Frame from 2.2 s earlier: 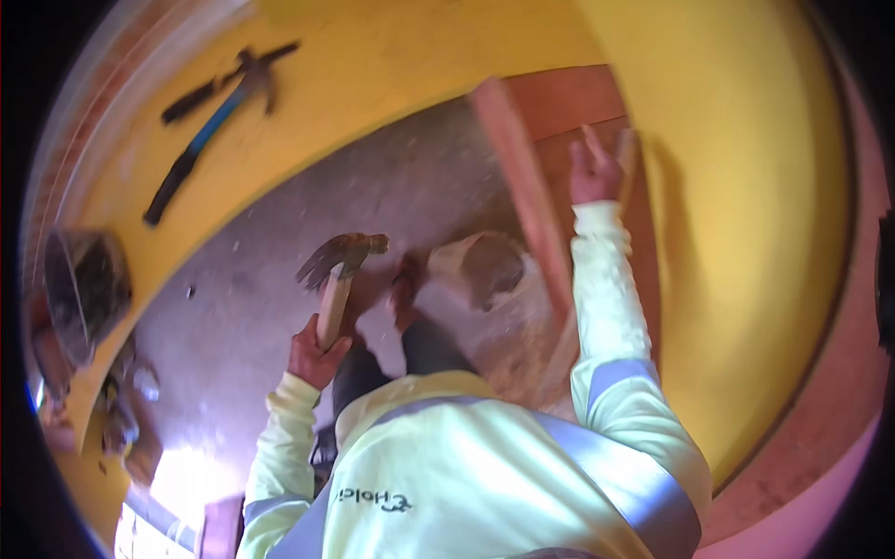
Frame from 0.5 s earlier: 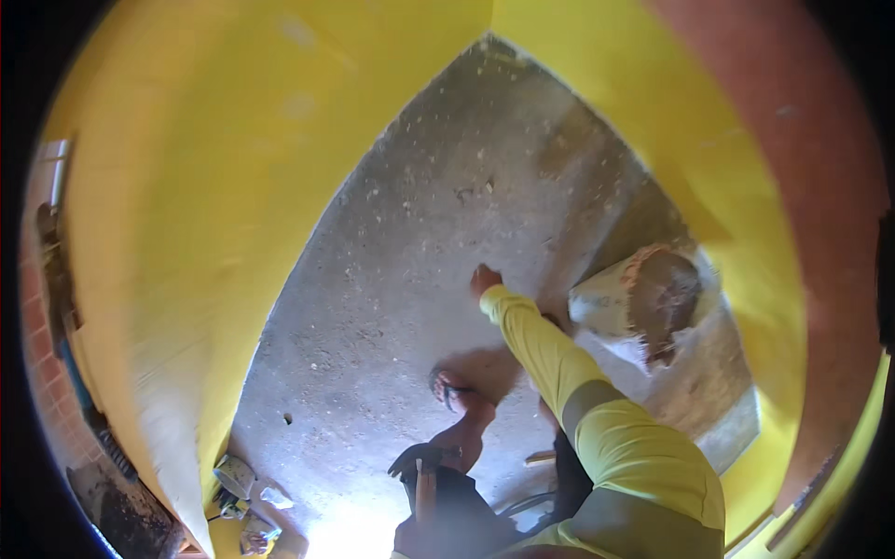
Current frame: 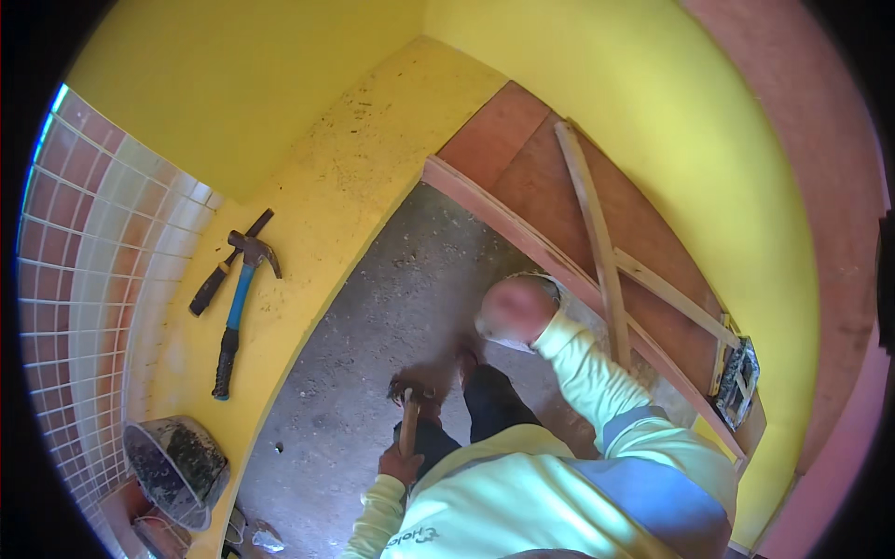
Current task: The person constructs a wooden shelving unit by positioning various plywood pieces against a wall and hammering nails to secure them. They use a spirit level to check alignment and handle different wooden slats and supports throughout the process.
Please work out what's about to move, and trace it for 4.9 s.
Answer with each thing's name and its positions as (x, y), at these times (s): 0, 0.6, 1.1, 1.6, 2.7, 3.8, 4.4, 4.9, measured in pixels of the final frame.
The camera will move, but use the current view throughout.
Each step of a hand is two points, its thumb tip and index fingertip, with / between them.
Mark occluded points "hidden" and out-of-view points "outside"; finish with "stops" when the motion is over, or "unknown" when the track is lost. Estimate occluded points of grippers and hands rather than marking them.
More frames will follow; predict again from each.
claw hammer with wooden handle: (410, 416) (439, 231) (480, 153) (486, 139) (485, 148) (485, 138) (505, 121) (524, 97)
left hand: (425, 456)/(410, 450) (447, 308)/(426, 291) (469, 208)/(447, 200) (462, 194)/(446, 182) (458, 201)/(444, 188) (488, 199)/(470, 189) (518, 177)/(498, 169) (527, 158)/(512, 150)
right hand: (493, 306)/(491, 307) (510, 153)/(515, 144) (511, 162)/(514, 146) (509, 164)/(512, 147) (510, 161)/(515, 142) (532, 98)/(534, 96) (533, 102)/(539, 96) (535, 105)/(542, 101)

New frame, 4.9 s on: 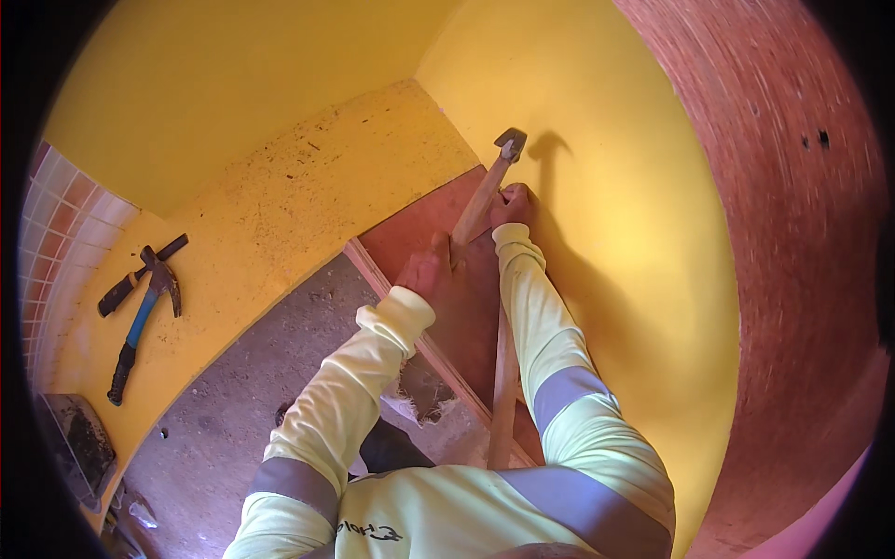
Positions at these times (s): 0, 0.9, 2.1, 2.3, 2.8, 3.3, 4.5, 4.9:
claw hammer with wooden handle: (484, 193) (500, 183) (493, 199) (491, 182) (481, 189) (484, 213) (507, 173) (537, 206)
left hand: (460, 264)/(448, 248) (483, 277)/(470, 267) (481, 266)/(468, 251) (499, 274)/(480, 257) (488, 266)/(470, 256) (481, 269)/(465, 254) (513, 268)/(494, 255) (523, 283)/(506, 264)
right hand: (499, 193)/(508, 191) (511, 299)/(534, 273) (512, 299)/(531, 267) (512, 296)/(531, 265) (511, 296)/(531, 262) (514, 296)/(532, 264) (516, 298)/(536, 268) (516, 304)/(534, 273)

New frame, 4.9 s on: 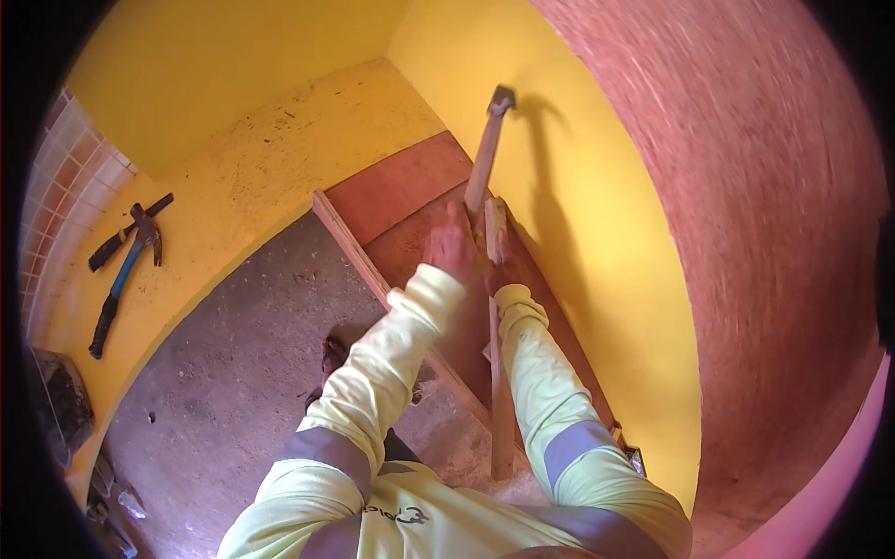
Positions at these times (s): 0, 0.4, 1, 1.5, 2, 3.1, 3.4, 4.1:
claw hammer with wooden handle: (485, 151) (480, 179) (495, 171) (471, 198) (375, 168) hidden hidden hidden
left hand: (478, 227)/(459, 209) (471, 241)/(455, 223) (486, 246)/(470, 229) (440, 275)/(427, 252) (353, 204)/(340, 187) (409, 160)/(430, 146) (396, 159)/(405, 147) (397, 159)/(405, 150)
right hand: (482, 263)/(500, 233) (483, 257)/(503, 225) (488, 262)/(505, 230) (488, 261)/(504, 230) (391, 237)/(412, 208) (387, 232)/(402, 210) stops

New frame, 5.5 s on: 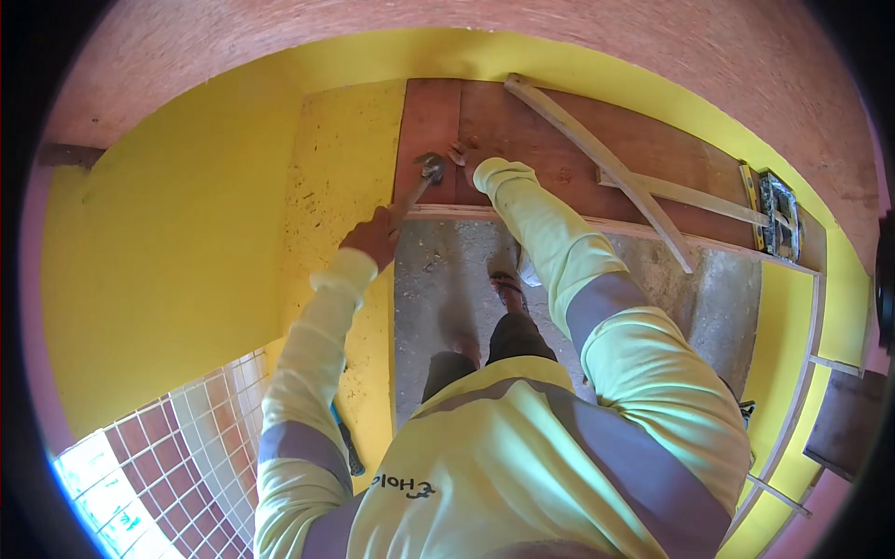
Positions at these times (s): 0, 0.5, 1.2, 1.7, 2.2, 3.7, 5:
claw hammer with wooden handle: (415, 191) (380, 299) (414, 378) (424, 378) (432, 353) (496, 235) (507, 285)
left hand: (399, 229)/(382, 224) (394, 346)/(377, 345) (429, 412)/(414, 412) (431, 416)/(413, 411) (445, 393)/(427, 386) (521, 244)/(507, 237) (517, 271)/(513, 267)
right hand: (470, 169)/(453, 153) (467, 173)/(459, 160) (471, 195)/(475, 180) (528, 207)/(531, 193) (534, 259)/(533, 244) (418, 197)/(403, 178) (422, 192)/(407, 167)

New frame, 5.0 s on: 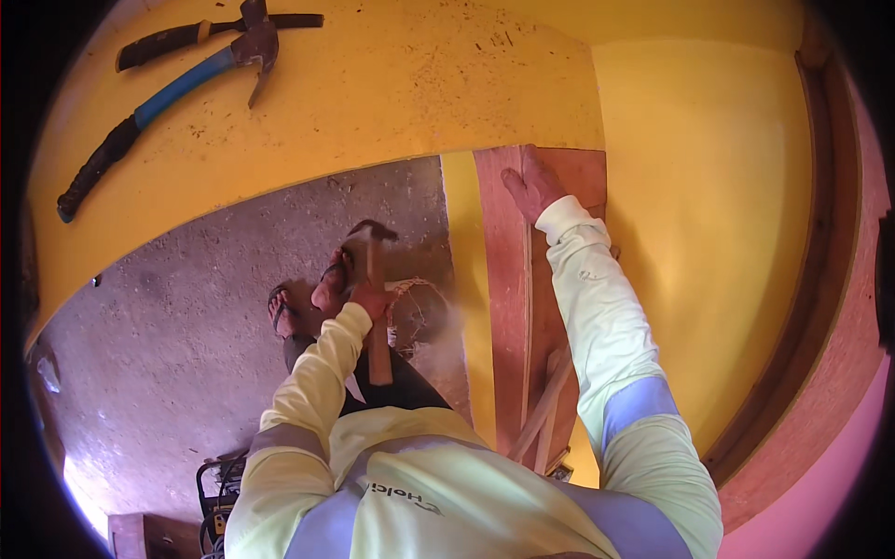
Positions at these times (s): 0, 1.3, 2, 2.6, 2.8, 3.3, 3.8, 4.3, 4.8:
claw hammer with wooden handle: (376, 291) (328, 300) (407, 282) (385, 291) (362, 291) (296, 343) (183, 382) (221, 371) (216, 423)
thick narrow wooden batten: (552, 384) (552, 384) (552, 384) (552, 384) (552, 384) (552, 384) (571, 340) (559, 356) (562, 352)
left hand: (400, 297)/(399, 290) (346, 319)/(341, 308) (410, 316)/(413, 292) (395, 319)/(396, 298) (388, 298)/(387, 286) (302, 372)/(297, 352) (187, 420)/(173, 403) (229, 391)/(217, 374) (232, 430)/(218, 420)
right hand: (506, 170)/(524, 146) (489, 227)/(525, 196) (498, 243)/(523, 208) (503, 237)/(524, 201) (500, 236)/(520, 199) (489, 236)/(511, 207) (533, 355)/(565, 348) (539, 374)/(555, 363) (551, 375)/(564, 365)

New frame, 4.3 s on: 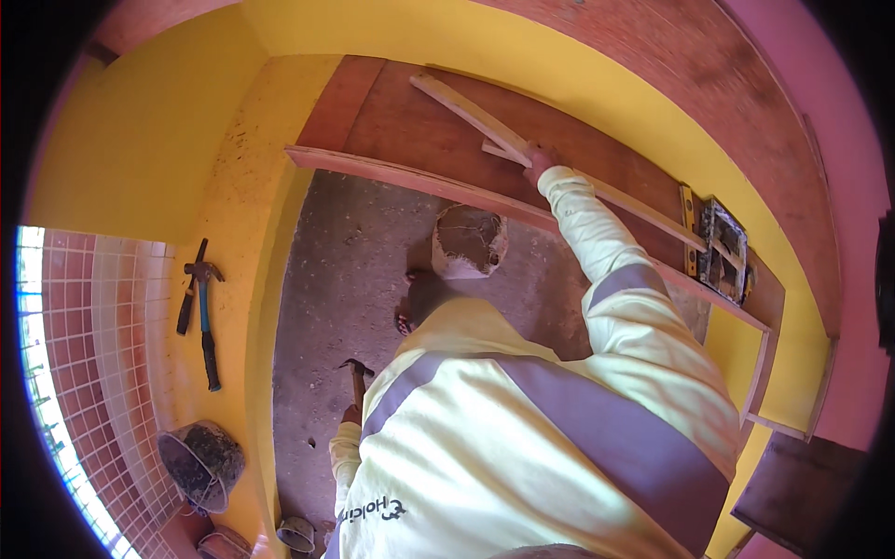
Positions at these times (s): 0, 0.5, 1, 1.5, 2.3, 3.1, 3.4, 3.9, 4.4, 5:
claw hammer with wooden handle: (359, 387) (386, 422) (438, 392) (419, 375) (385, 347) (413, 336) (427, 316) (538, 301) (611, 285) (610, 222)
thick narrow wooden batten: (515, 144) (539, 134) (558, 134) stops
flat wooden slat: (610, 193) (610, 193) (589, 184) (617, 184) (654, 252) (735, 376) (746, 388) (758, 374) (745, 351) (748, 332)
left hand: (372, 394)/(362, 392) (396, 417)/(388, 419) (458, 403)/(449, 408) (435, 393)/(425, 399) (399, 389)/(385, 391) (407, 364)/(393, 360) (421, 352)/(406, 345) (524, 338)/(510, 329) (607, 315)/(596, 304) (604, 242)/(597, 221)
right hand: (529, 169)/(529, 149) (562, 156)/(560, 138) (537, 181)/(539, 153) (555, 180)/(556, 172) (491, 225)/(496, 192) (602, 307)/(620, 290) (645, 329)/(658, 326) (672, 331)/(682, 329) (678, 333)/(686, 331) (697, 335)/(703, 333)

